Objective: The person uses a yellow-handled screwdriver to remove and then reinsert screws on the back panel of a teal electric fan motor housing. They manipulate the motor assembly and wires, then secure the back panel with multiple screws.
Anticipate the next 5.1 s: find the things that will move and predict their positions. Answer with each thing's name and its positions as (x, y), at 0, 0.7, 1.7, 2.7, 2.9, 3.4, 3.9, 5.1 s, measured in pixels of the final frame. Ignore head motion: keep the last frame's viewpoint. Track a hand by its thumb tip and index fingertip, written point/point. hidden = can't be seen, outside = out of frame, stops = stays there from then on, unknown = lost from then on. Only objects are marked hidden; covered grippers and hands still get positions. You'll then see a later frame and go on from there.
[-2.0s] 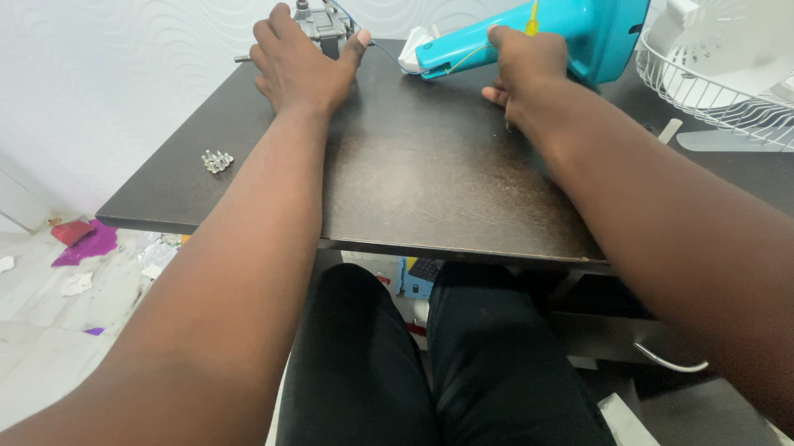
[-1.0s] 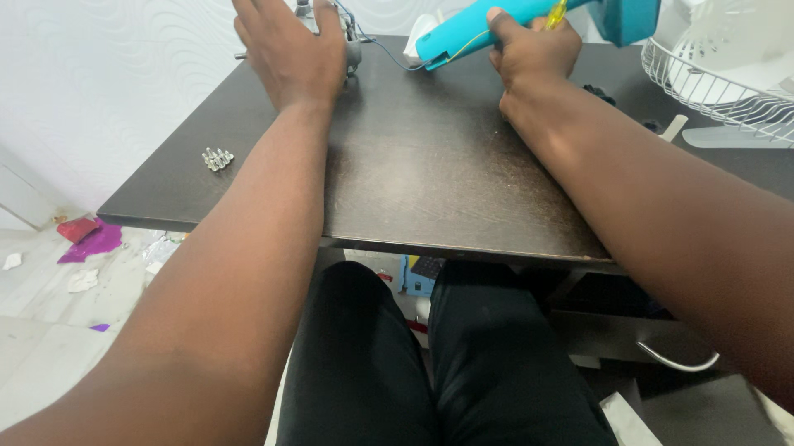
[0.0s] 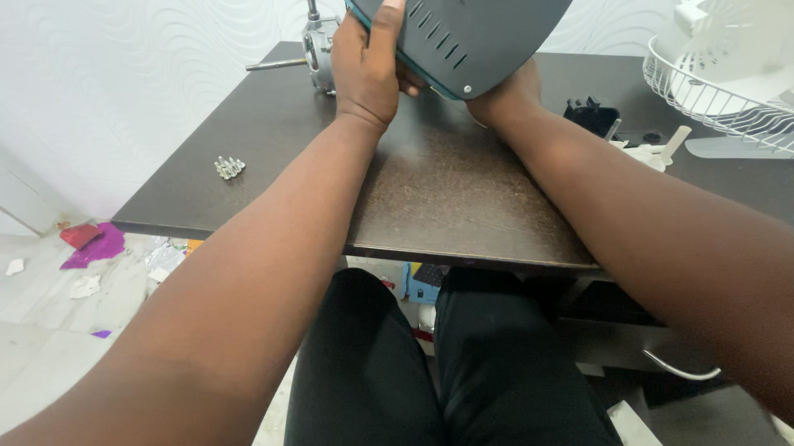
teal fan base with dark back panel: (459, 25) (428, 24) (400, 47) (407, 44) (413, 44) (417, 42) (416, 45) (433, 41)
yellow-handled screwdriver: hidden hidden (522, 31) (524, 114) (527, 117) (519, 141) (521, 143) (533, 129)
small silver screw: (466, 89) (443, 126) (467, 128) (491, 119) (491, 119) (491, 119) (497, 119) (509, 111)
small silver screw: hidden (555, 17) hidden outside stops
left hand: (390, 2)/(403, 19) (361, 10)/outside (289, 11)/(301, 53) (301, 1)/(322, 68) (305, 2)/(324, 66) outside/(327, 60) outside/(329, 57) outside/(354, 37)
right hand: (462, 79)/(468, 50) (478, 89)/(506, 81) (520, 39)/(505, 55) (525, 127)/(533, 139) (527, 127)/(533, 141) (521, 147)/(523, 161) (524, 144)/(520, 158) (526, 131)/(537, 128)

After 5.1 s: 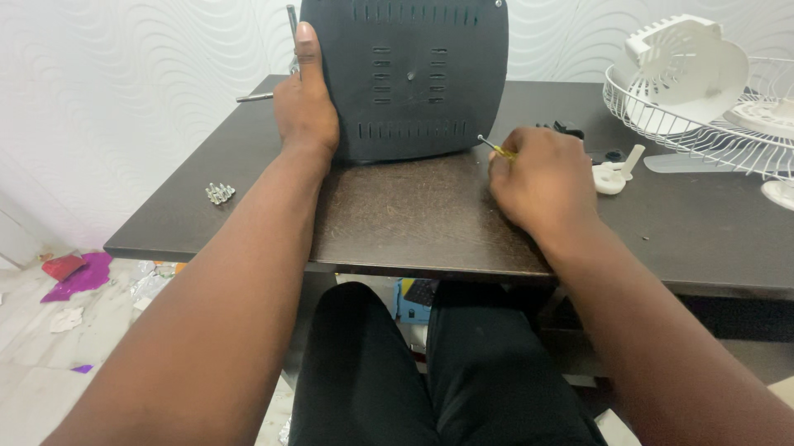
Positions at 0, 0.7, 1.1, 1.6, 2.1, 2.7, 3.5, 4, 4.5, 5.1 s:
yellow-handled screwdriver: (504, 152) (507, 152) (501, 146) (515, 153) (507, 148) (508, 151) (510, 151) (508, 154) (506, 156) (510, 106)
left hand: (305, 32)/(337, 72) (309, 35)/(337, 76) (306, 30)/(338, 81) (310, 36)/(343, 86) (310, 32)/(346, 93) (310, 36)/(346, 93) (307, 31)/(344, 89) (309, 34)/(339, 77) (308, 31)/(344, 86) (308, 31)/(340, 78)
right hand: (497, 154)/(508, 152) (501, 158)/(505, 147) (504, 148)/(519, 127) (498, 141)/(524, 123) (503, 157)/(508, 115) (506, 162)/(507, 119) (500, 150)/(518, 122) (503, 162)/(513, 118) (502, 166)/(509, 120) (479, 132)/(502, 142)

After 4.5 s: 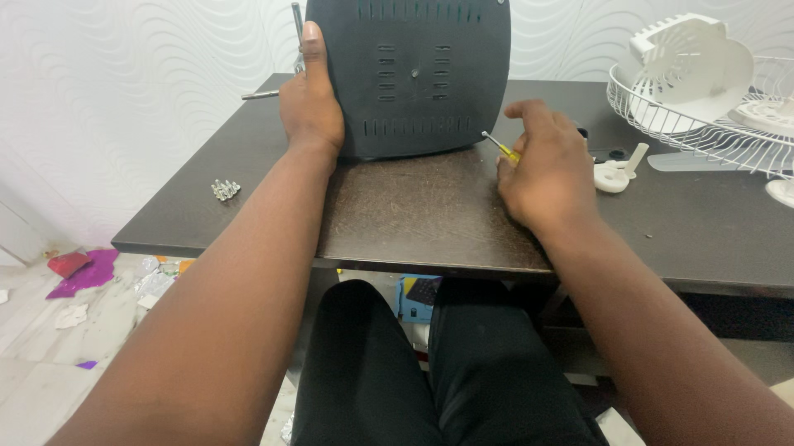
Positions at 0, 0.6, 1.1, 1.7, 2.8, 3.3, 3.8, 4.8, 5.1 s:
yellow-handled screwdriver: (509, 154) (513, 104) (497, 114) (494, 117) (493, 123) (492, 122) (490, 120) (493, 126) (496, 120)
left hand: (312, 28)/(348, 84) (312, 28)/(343, 76) (310, 30)/(341, 81) (311, 31)/(343, 82) (309, 28)/(343, 79) (309, 28)/(340, 75) (304, 27)/(333, 78) (306, 25)/(336, 81) (304, 27)/(330, 73)
right hand: (505, 164)/(512, 118) (482, 130)/(504, 140) (479, 131)/(496, 136) (478, 134)/(496, 134) (481, 134)/(496, 136) (478, 135)/(495, 133) (478, 131)/(493, 130) (479, 136)/(493, 139) (483, 131)/(495, 136)

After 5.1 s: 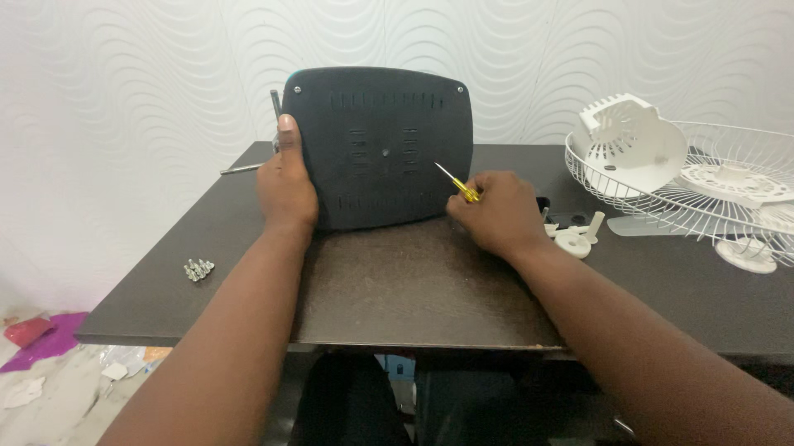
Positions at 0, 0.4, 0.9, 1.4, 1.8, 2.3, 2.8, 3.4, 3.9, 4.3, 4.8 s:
yellow-handled screwdriver: (465, 190) (464, 182) (466, 174) (458, 175) (456, 180) (448, 185) (449, 185) (449, 184) (466, 171) (471, 163) (475, 154)
small silver screw: hidden (441, 196) (429, 188) (425, 190) (362, 202) (240, 233) (200, 261) (204, 262) hidden hidden hidden
left hand: (284, 118)/(309, 149) (291, 120)/(288, 145) (396, 163)/(380, 132) (418, 192)/(418, 189) (359, 208)/(353, 205) (237, 243)/(223, 239) (198, 275)/(190, 267) (202, 277)/(196, 267) (281, 226)/(256, 198) (301, 126)/(282, 140) (297, 113)/(308, 138)
right hand: (454, 200)/(465, 203) (445, 195)/(451, 192) (435, 189)/(451, 182) (430, 192)/(442, 180) (435, 193)/(439, 185) (432, 199)/(433, 194) (431, 199)/(434, 195) (432, 198)/(434, 194) (448, 186)/(457, 188) (466, 171)/(465, 179) (474, 163)/(469, 171)

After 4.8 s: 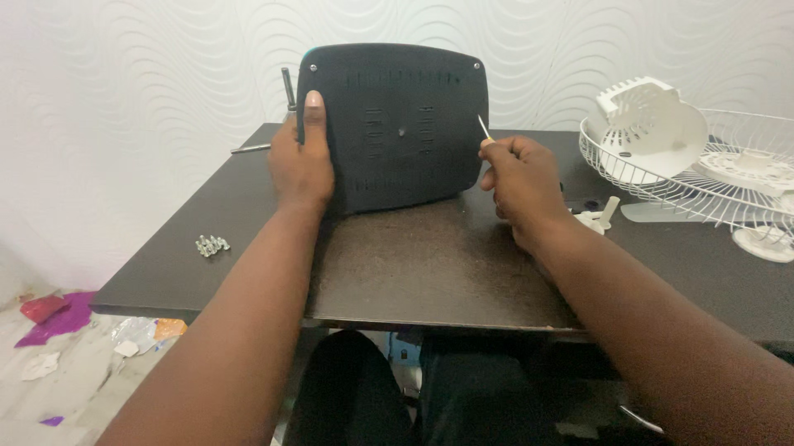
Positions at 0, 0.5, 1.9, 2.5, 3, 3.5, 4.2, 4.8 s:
yellow-handled screwdriver: (489, 139) (493, 134) (495, 62) (511, 59) (505, 56) (508, 55) (494, 61) (499, 50)
right hand: (487, 148)/(482, 156) (495, 147)/(498, 140) (511, 63)/(529, 82) (484, 60)/(518, 50) (497, 61)/(506, 27) (484, 59)/(512, 31) (501, 64)/(512, 45) (475, 69)/(496, 73)

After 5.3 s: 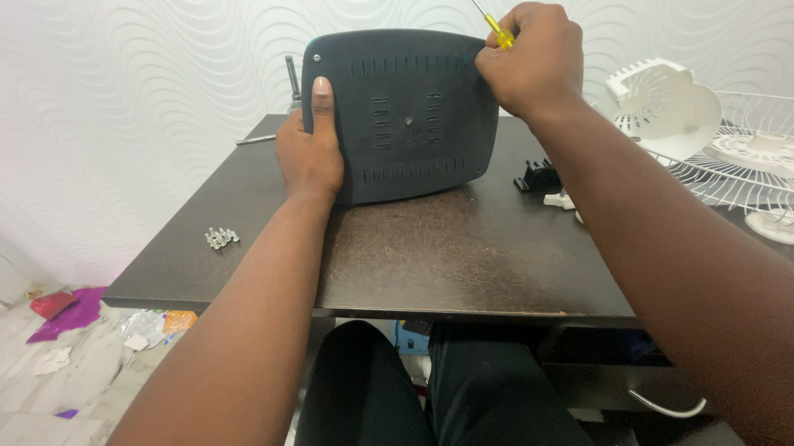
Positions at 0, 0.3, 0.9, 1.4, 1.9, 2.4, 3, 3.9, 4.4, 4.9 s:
yellow-handled screwdriver: (500, 33) (498, 39) (499, 30) (501, 30) (504, 27) (505, 50) (481, 106) (457, 118) (454, 117) (444, 124)
small silver screw: hidden hidden hidden hidden hidden (469, 62) (443, 108) (418, 124) (406, 124) (395, 135)
left hand: (324, 82)/(339, 124) (323, 82)/(339, 123) (323, 83)/(341, 124) (323, 81)/(337, 124) (324, 74)/(338, 118) (324, 80)/(334, 118) (331, 86)/(322, 104) (333, 96)/(283, 61) (400, 136)/(394, 126) (391, 140)/(387, 140)
right hand: (491, 47)/(499, 45) (487, 47)/(502, 45) (487, 44)/(497, 41) (490, 46)/(500, 41) (491, 41)/(496, 34) (476, 60)/(491, 46) (449, 108)/(465, 101) (424, 123)/(437, 118) (414, 122)/(432, 122) (407, 131)/(420, 131)

